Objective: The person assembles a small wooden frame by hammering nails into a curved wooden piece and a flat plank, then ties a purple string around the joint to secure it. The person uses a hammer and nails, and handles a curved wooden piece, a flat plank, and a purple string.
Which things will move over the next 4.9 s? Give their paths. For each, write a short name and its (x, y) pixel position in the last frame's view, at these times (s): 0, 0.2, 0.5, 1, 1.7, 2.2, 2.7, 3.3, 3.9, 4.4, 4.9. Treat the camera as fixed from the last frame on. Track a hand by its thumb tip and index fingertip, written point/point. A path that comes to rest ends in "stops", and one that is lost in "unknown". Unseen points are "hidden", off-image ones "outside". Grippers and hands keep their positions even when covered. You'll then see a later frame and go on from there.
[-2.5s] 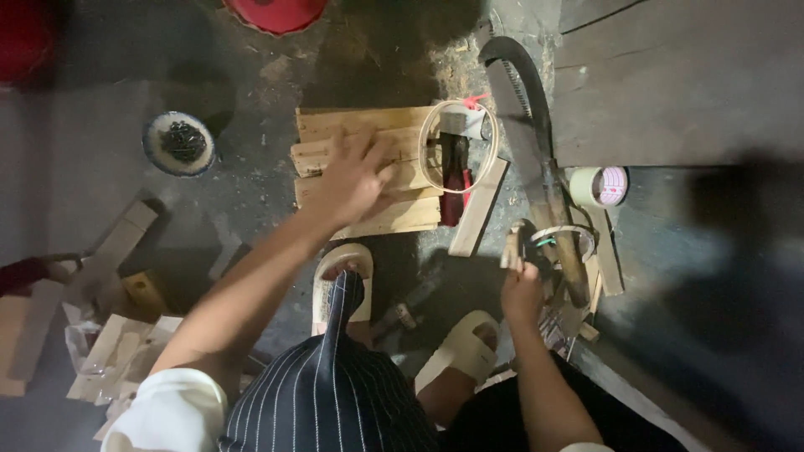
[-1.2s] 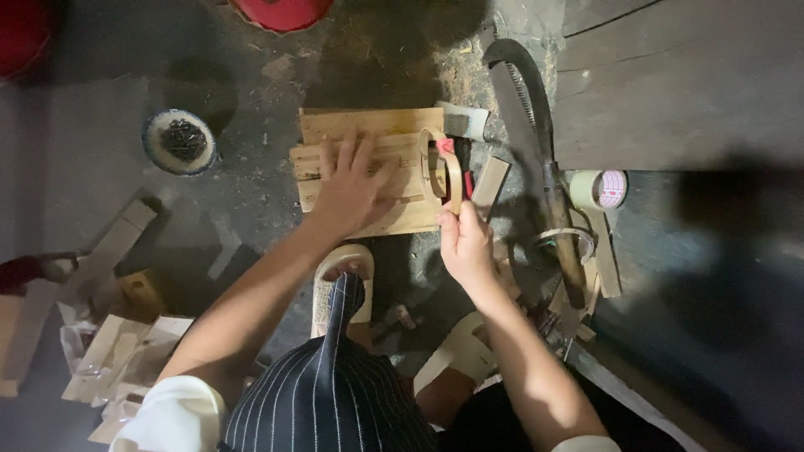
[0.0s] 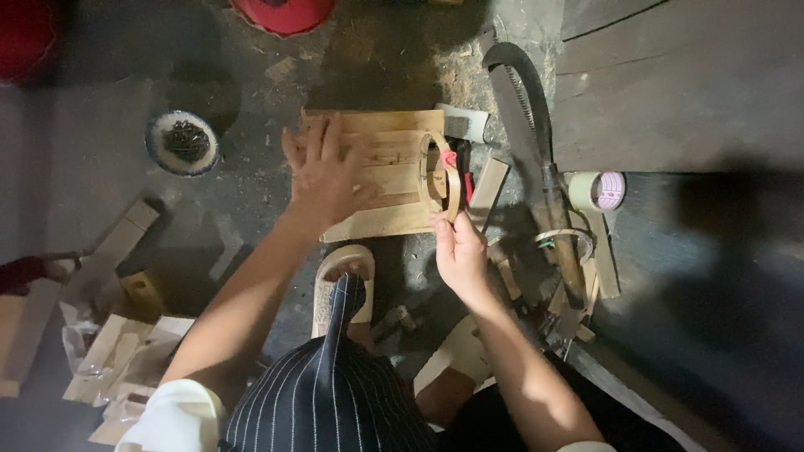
bamboo hoop with red binding: (440, 176) (440, 177) (440, 176) (439, 177) (418, 139) (396, 136) (397, 152) (392, 163) (395, 155) stops
joined pair of flat wooden planks: (364, 168) (362, 168) (362, 167) (360, 165) (373, 205) stops
left hand: (376, 187)/(364, 143) (361, 176)/(356, 148) (402, 153)/(420, 130) (421, 149)/(420, 145) (376, 151)/(383, 130) (363, 149)/(363, 140) (357, 161)/(363, 146) (354, 152)/(363, 145) (356, 153)/(354, 132) (345, 162)/(335, 141) (373, 231)/(343, 189)
right hand: (443, 218)/(436, 223) (441, 220)/(433, 222) (443, 219)/(435, 221) (411, 210)/(436, 180) (422, 173)/(439, 172) (382, 218)/(410, 178) (406, 159)/(417, 125) (402, 157)/(408, 148) (405, 166)/(414, 134) (419, 172)/(431, 140) (403, 211)/(417, 190)

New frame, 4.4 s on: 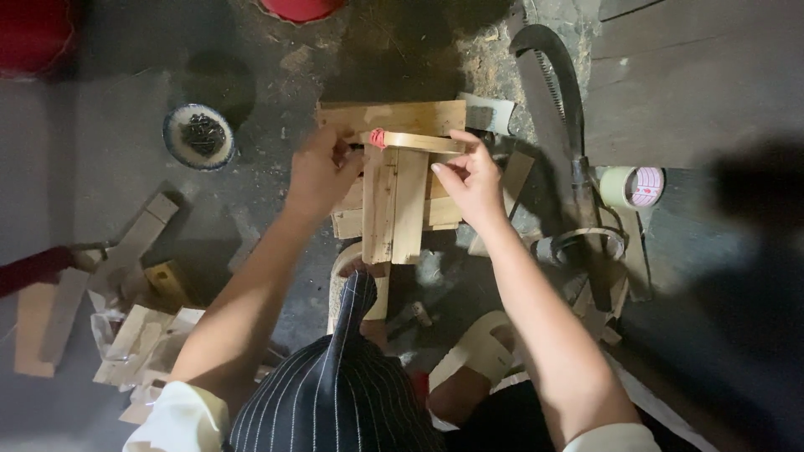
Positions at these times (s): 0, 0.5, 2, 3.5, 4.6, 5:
bamboo hoop with red binding: (415, 143) (416, 142) (422, 151) (452, 161) (449, 154) (461, 162)
joined pair of flat wooden planks: (394, 205) (394, 205) (389, 200) (371, 172) (375, 168) (381, 165)
left hand: (360, 157)/(350, 135) (388, 229)/(358, 185) (392, 262)/(385, 255) (311, 170)/(316, 173) (409, 220)/(403, 168) (395, 207)/(407, 176)
right hand: (437, 167)/(451, 134) (421, 207)/(436, 185) (452, 161)/(445, 148) (453, 207)/(456, 206) (452, 195)/(455, 192) (460, 200)/(462, 198)

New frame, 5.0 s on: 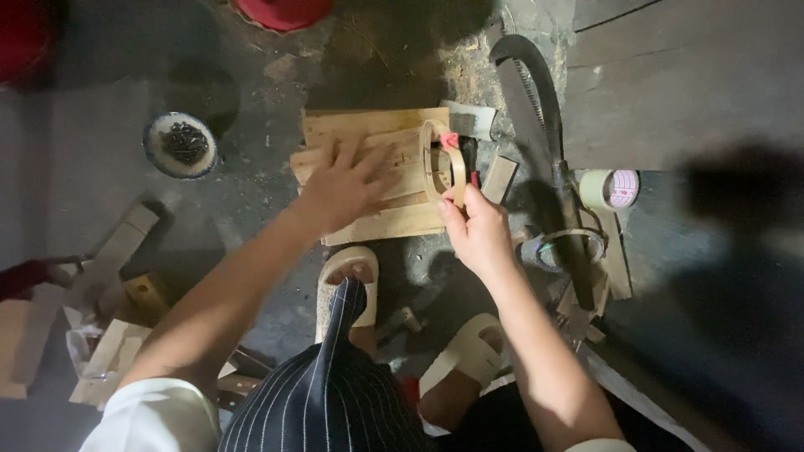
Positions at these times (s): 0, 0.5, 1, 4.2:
bamboo hoop with red binding: (443, 164) (443, 165) (455, 185) (455, 185)
joined pair of flat wooden planks: (366, 169) (365, 166) (372, 183) (380, 209)
right hand: (444, 202)/(445, 200) (440, 205)/(444, 197) (517, 230)/(523, 216) (581, 372)/(589, 371)

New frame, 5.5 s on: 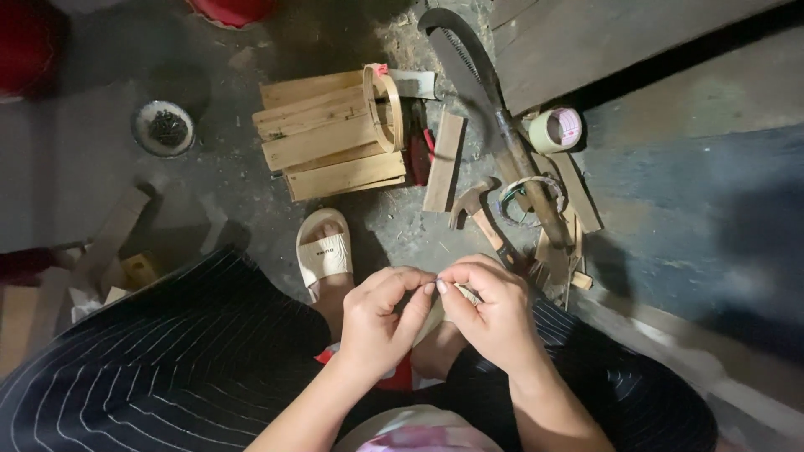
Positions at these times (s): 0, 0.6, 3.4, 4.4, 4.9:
purple string: (436, 281) (434, 286) (297, 341) (404, 394) (143, 330)
left hand: (429, 285)/(433, 286) (429, 286)/(427, 293) (159, 340)/(104, 248) (347, 443)/(341, 437) unknown
right hand: (446, 280)/(446, 284) (446, 284)/(446, 288) (421, 323)/(407, 268) (432, 396)/(443, 396) (702, 315)/(700, 323)

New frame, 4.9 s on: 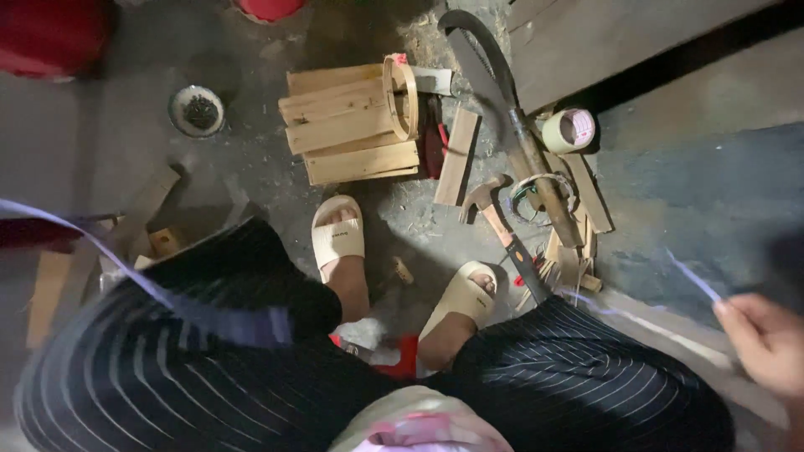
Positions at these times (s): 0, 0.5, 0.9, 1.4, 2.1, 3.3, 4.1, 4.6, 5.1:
purple string: (163, 295) (295, 276) outside (506, 106) (421, 81) (390, 82) (398, 101) (400, 92) (401, 103)
right hand: (710, 312)/(708, 322) (694, 308)/(685, 278) outside (715, 85)/(683, 101) (466, 82)/(465, 82) (415, 98)/(412, 92) (407, 112)/(400, 105) (407, 105)/(406, 103) (411, 112)/(413, 111)

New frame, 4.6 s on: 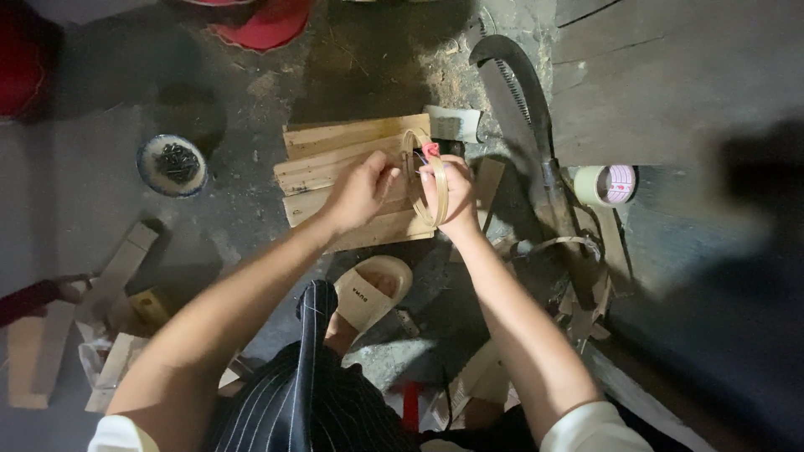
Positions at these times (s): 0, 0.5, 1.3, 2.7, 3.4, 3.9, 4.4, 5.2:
purple string: (417, 158) (418, 170) (427, 183) (404, 151) (393, 148) (411, 201) (395, 149) (435, 236)
left hand: (398, 176)/(394, 174) (399, 168)/(392, 166) (407, 182)/(414, 169) (398, 169)/(388, 162) (371, 177)/(363, 177) (402, 226)/(388, 233) (412, 168)/(418, 177) (407, 183)/(411, 177)
right hand: (425, 173)/(423, 171) (428, 174)/(430, 174) (423, 181)/(423, 180) (417, 187)/(418, 176) (435, 175)/(443, 157) (416, 189)/(415, 171) (421, 191)/(421, 177) (428, 176)/(426, 182)

